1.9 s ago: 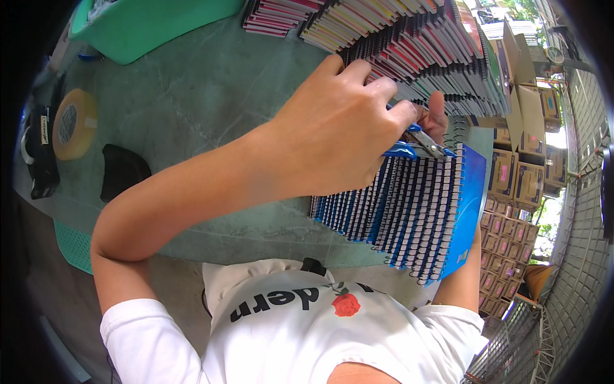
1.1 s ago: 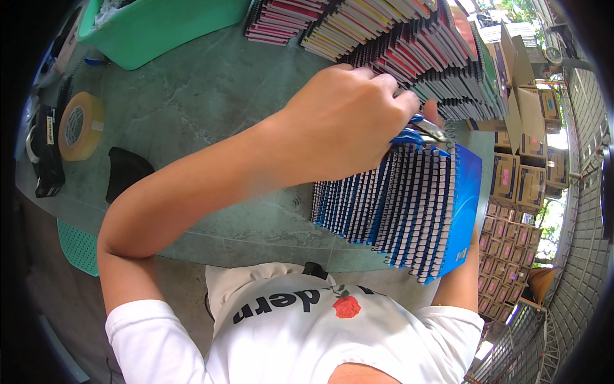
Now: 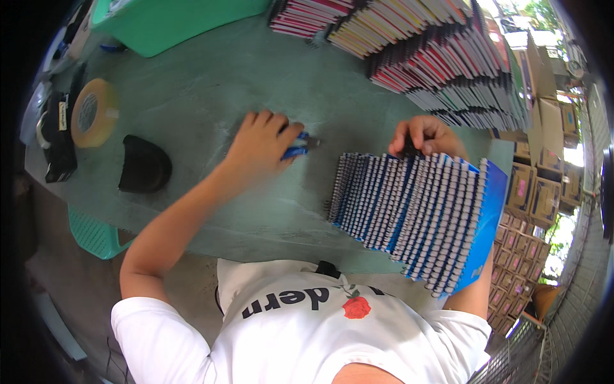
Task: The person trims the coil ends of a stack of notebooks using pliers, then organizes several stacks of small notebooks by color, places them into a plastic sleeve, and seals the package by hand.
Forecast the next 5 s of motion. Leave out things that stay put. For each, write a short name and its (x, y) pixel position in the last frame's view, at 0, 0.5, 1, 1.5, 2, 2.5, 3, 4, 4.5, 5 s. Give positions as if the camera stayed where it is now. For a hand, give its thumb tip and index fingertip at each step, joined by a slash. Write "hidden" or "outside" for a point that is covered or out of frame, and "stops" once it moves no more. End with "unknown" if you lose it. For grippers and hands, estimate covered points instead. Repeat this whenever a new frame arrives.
blue-handled cutting pliers: (300, 145) (281, 145) (281, 145) (281, 145) (281, 145) (297, 149) (362, 182) (397, 160) (379, 191) (384, 191)
bunch of black coil clippings: (410, 146) (398, 117) (349, 169) (292, 227) hidden hidden hidden hidden hidden hidden
left hand: (296, 157)/(298, 129) (307, 53)/(316, 40) (320, 204)/(323, 193) (279, 202)/(287, 201) unknown
right hand: (429, 146)/(418, 144) (406, 110)/(398, 106) (394, 222)/(388, 220) (304, 214)/(292, 213) unknown

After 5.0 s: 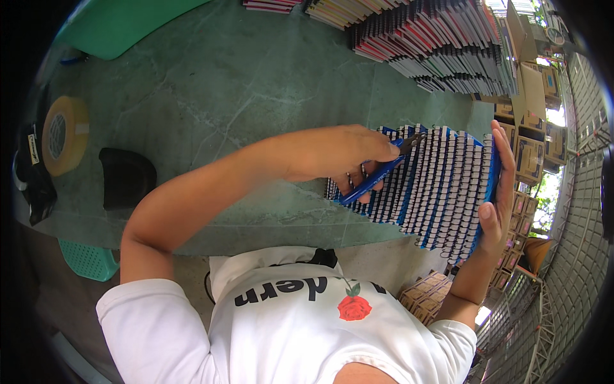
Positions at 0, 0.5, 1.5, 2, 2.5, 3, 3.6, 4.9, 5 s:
blue-handled cutting pliers: (386, 165) (386, 161) (408, 147) (418, 145) (423, 138) (413, 160) (430, 142) (432, 183) (428, 186)
left hand: (397, 149)/(385, 172) (396, 146)/(387, 168) (408, 160)/(388, 160) (420, 158)/(394, 165) (421, 153)/(403, 140) (422, 124)/(421, 170) (421, 156)/(405, 141) (447, 158)/(426, 184) (443, 150)/(430, 187)

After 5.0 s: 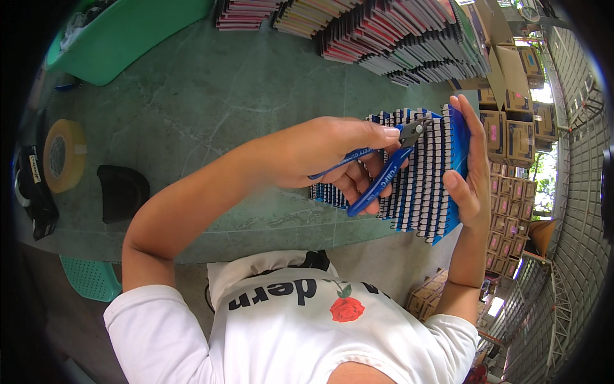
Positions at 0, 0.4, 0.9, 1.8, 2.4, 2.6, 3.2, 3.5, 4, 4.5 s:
blue-handled cutting pliers: (385, 158) (397, 129) (399, 145) (232, 59) outside (112, 21) (109, 96) stops
stack of blue spiral notebooks: (405, 176) (405, 176) (405, 176) (405, 176) (382, 157) (386, 164) (363, 141) (364, 97) (364, 97) (324, 103)
left hand: (398, 125)/(399, 167) (393, 150)/(379, 127) (410, 104)/(417, 157) (204, 60)/(212, 40) unknown
right hand: (447, 175)/(458, 105) (447, 173)/(455, 101) (446, 178)/(458, 106) (513, 159)/(504, 114) (341, 192)/(353, 176) (340, 204)/(349, 184) (298, 179)/(305, 154) (416, 126)/(386, 100) (400, 130)/(354, 93) (283, 166)/(285, 152)

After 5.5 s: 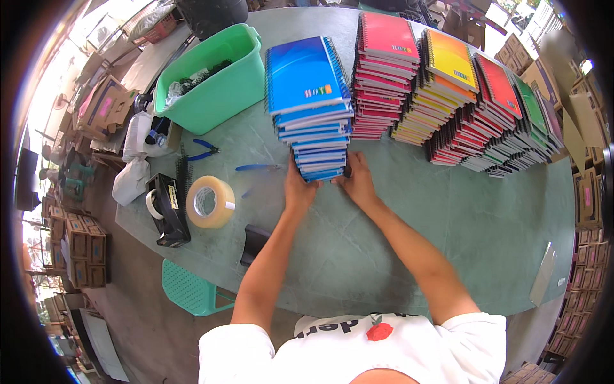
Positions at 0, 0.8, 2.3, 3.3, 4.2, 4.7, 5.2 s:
stack of blue spiral notebooks: (310, 108) (315, 92) stops
black tape dispenser: (167, 209) (167, 209) (312, 188) (328, 202) stops
clear plastic sleeves: (543, 275) hidden (541, 272) (498, 277) (456, 259) (449, 258) (453, 253)
left hand: (319, 180)/(301, 153) (224, 178)/(197, 168) (312, 218)/(271, 219) (476, 264)/(471, 255) (460, 254)/(456, 251) (458, 249)/(453, 251) (404, 237)/(403, 242)
right hand: (338, 180)/(344, 150) (342, 158)/(343, 149) (527, 274)/(532, 270) (494, 277)/(493, 268) (465, 258)/(464, 245) (469, 257)/(462, 248) (487, 248)/(490, 235)

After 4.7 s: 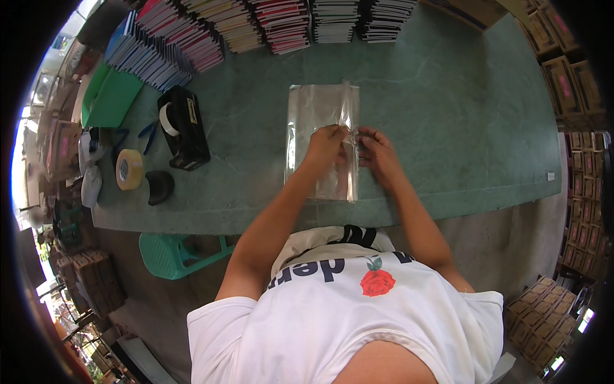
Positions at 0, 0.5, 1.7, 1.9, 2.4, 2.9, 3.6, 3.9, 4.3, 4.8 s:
blue-handled cutting pliers: (149, 134) (149, 134) (149, 134) (149, 134) (149, 134) (149, 134) (149, 134) (146, 134) (155, 89) (238, 113)
clear plastic sleeves: (322, 141) (323, 134) (315, 141) (314, 143) (295, 145) (302, 151) stops
left hand: (345, 131)/(347, 136) (253, 133)/(256, 138) (303, 148)/(299, 128) (327, 140)/(315, 123) (291, 179)/(282, 166) (311, 176)/(303, 157) (156, 144)/(156, 139) (159, 140)/(156, 137) (171, 114)/(167, 101) (161, 72)/(160, 62)
right hand: (363, 136)/(357, 130) (399, 124)/(402, 110) (331, 147)/(326, 127) (325, 155)/(319, 131) (322, 163)/(316, 132) (316, 181)/(307, 154) (287, 185)/(276, 156) (292, 185)/(278, 153) (291, 185)/(277, 152) (282, 188)/(277, 147)

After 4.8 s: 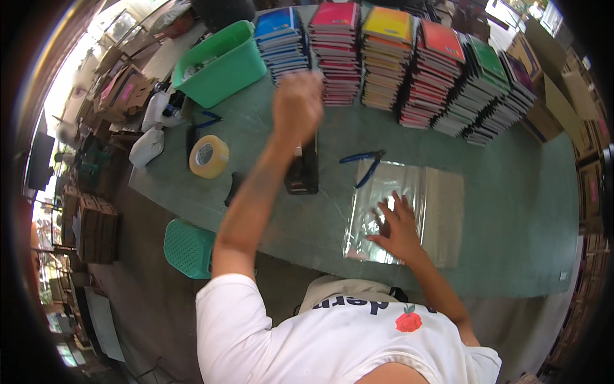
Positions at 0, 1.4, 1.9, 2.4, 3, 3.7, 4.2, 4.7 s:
blue spiral notebook: (276, 21) (370, 119) (381, 155) (385, 142) (411, 160) (439, 154) (474, 168) (491, 172)
pink spiral notebook: (335, 15) (335, 15) (416, 147) (414, 153) (427, 170) hidden hidden hidden
pink spiral notebook: hidden hidden (339, 10) (432, 112) (425, 175) hidden hidden hidden
yellow spiral notebook: (388, 23) (388, 23) (388, 23) (388, 23) (446, 159) (452, 199) (479, 215) hidden
red spiral notebook: (442, 39) (442, 39) (442, 39) (442, 39) (442, 39) (459, 163) (471, 174) (488, 176)
red spiral notebook: hidden hidden hidden hidden hidden (443, 37) (489, 180) (489, 176)
green spiral notebook: (487, 59) (487, 59) (487, 59) (487, 59) (487, 59) (487, 59) (488, 49) (509, 187)
left hand: (319, 92)/(321, 81) (354, 50)/(362, 37) (382, 90)/(402, 96) (386, 73)/(403, 71) (436, 102)/(456, 100) (447, 52)/(446, 40) (487, 72)/(485, 63) (525, 119)/(527, 111)
right hand: (372, 241)/(381, 205) (377, 114)/(369, 109) (423, 135)/(402, 129) (433, 126)/(410, 128) (462, 145)/(436, 137) (477, 157)/(458, 154) (502, 184)/(488, 173) (516, 182)/(497, 173)

